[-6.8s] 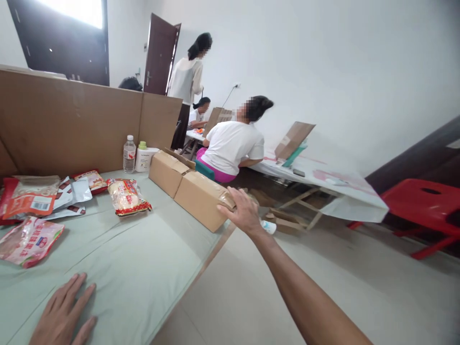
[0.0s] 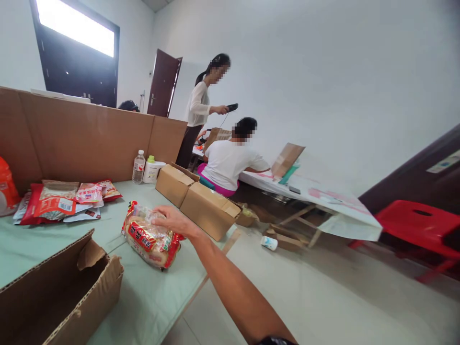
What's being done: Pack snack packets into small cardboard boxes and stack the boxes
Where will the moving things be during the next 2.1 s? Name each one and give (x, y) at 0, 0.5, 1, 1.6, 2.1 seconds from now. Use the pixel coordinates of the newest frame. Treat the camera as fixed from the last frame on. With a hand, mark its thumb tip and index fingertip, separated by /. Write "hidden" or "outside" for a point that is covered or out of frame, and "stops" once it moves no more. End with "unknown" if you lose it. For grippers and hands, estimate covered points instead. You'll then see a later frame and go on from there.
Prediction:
clear snack bag with red edges: (151, 238) (155, 241) (105, 209) (65, 341) (51, 338)
small cardboard box: hidden hidden (62, 329) (75, 323) (62, 337)
right hand: (151, 222)/(152, 219) (156, 231)/(157, 232) (112, 236)/(116, 236) (74, 328)/outside (75, 282)/(61, 291)

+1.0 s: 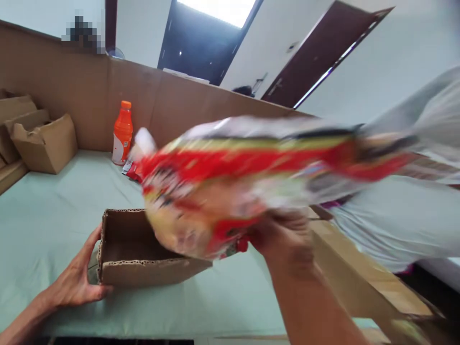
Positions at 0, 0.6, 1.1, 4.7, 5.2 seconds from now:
clear snack bag with red edges: (241, 182) (153, 258) (151, 250) hidden hidden
small cardboard box: (147, 249) (166, 254) (155, 255) (260, 194) (257, 190)
left hand: (109, 282)/(102, 226) (108, 289)/(105, 230) (102, 276)/(105, 223) unknown
right hand: (237, 211)/(236, 213) (159, 255)/(140, 255) (173, 227)/(160, 226) (264, 194)/(269, 190) (262, 187)/(275, 179)

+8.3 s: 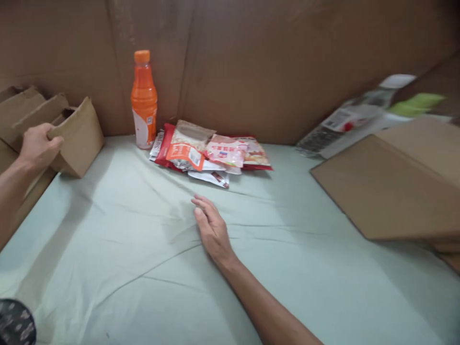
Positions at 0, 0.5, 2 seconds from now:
small cardboard box with torn flaps: (75, 139) (177, 278) (124, 252)
orange and beige snack packet: (188, 145) (188, 145) (370, 265)
left hand: (63, 128)/(57, 136) (93, 277)/(109, 289) outside
right hand: (196, 207)/(189, 201) (218, 202)/(207, 194) (452, 295)/outside

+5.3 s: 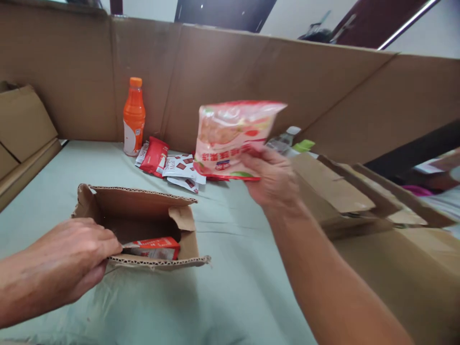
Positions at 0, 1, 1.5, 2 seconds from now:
pink snack packet: (234, 140) (140, 229) stops
left hand: (99, 253)/(115, 266) (100, 266)/(128, 256) unknown
right hand: (229, 155)/(234, 151) (194, 162)/(190, 165) (184, 157)/(186, 157) unknown

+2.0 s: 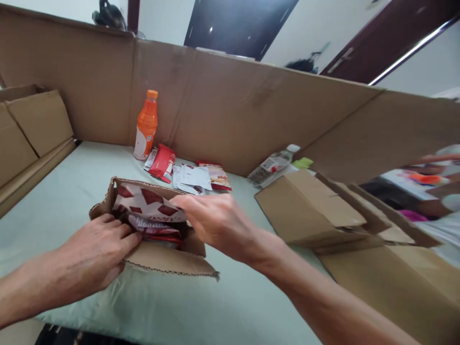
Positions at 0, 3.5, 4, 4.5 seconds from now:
small cardboard box with torn flaps: (155, 228) (371, 278) (349, 264) (349, 264)

